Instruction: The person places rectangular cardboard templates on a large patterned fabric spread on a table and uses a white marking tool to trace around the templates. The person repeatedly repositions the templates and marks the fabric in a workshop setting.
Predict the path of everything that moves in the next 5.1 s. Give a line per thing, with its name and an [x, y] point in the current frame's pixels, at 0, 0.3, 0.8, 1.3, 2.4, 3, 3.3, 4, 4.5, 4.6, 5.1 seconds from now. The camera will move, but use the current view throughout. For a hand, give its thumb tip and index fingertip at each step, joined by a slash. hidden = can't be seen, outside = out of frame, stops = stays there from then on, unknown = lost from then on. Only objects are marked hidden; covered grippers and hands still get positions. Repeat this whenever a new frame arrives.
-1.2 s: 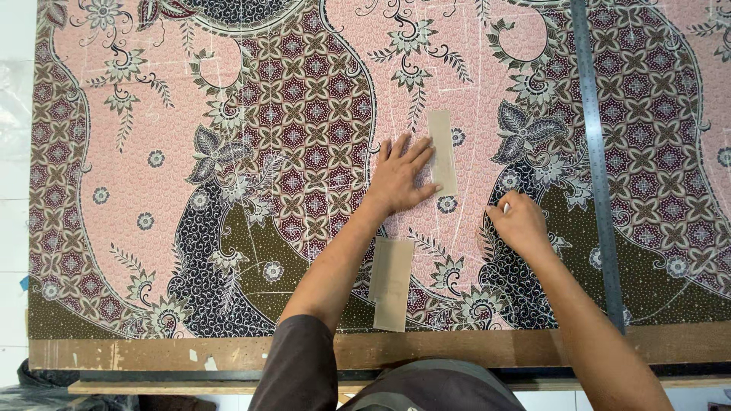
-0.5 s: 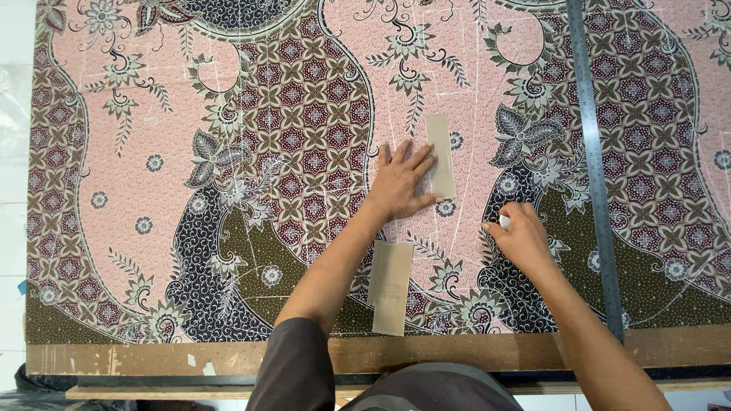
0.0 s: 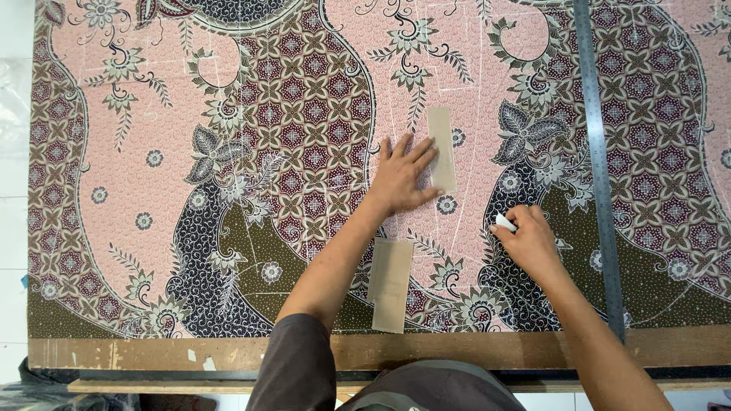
small white chalk piece: hidden hidden [510, 213] [497, 224] [517, 206] hidden hidden [465, 179] [459, 174] [458, 171] [433, 165]
left hand: [440, 194]/[434, 147] [439, 196]/[435, 147] [439, 195]/[435, 153] [436, 189]/[433, 153] [436, 189]/[434, 148] [436, 188]/[436, 154] [436, 187]/[436, 153] [435, 189]/[442, 153] [436, 190]/[440, 134] [437, 190]/[437, 130] [436, 192]/[436, 127]
right hand: [492, 227]/[507, 220] [515, 226]/[519, 217] [509, 210]/[503, 199] [497, 224]/[489, 212] [521, 209]/[523, 204] [454, 197]/[443, 189] [447, 198]/[434, 192] [470, 178]/[473, 175] [462, 177]/[464, 174] [460, 174]/[460, 169] [438, 166]/[437, 162]

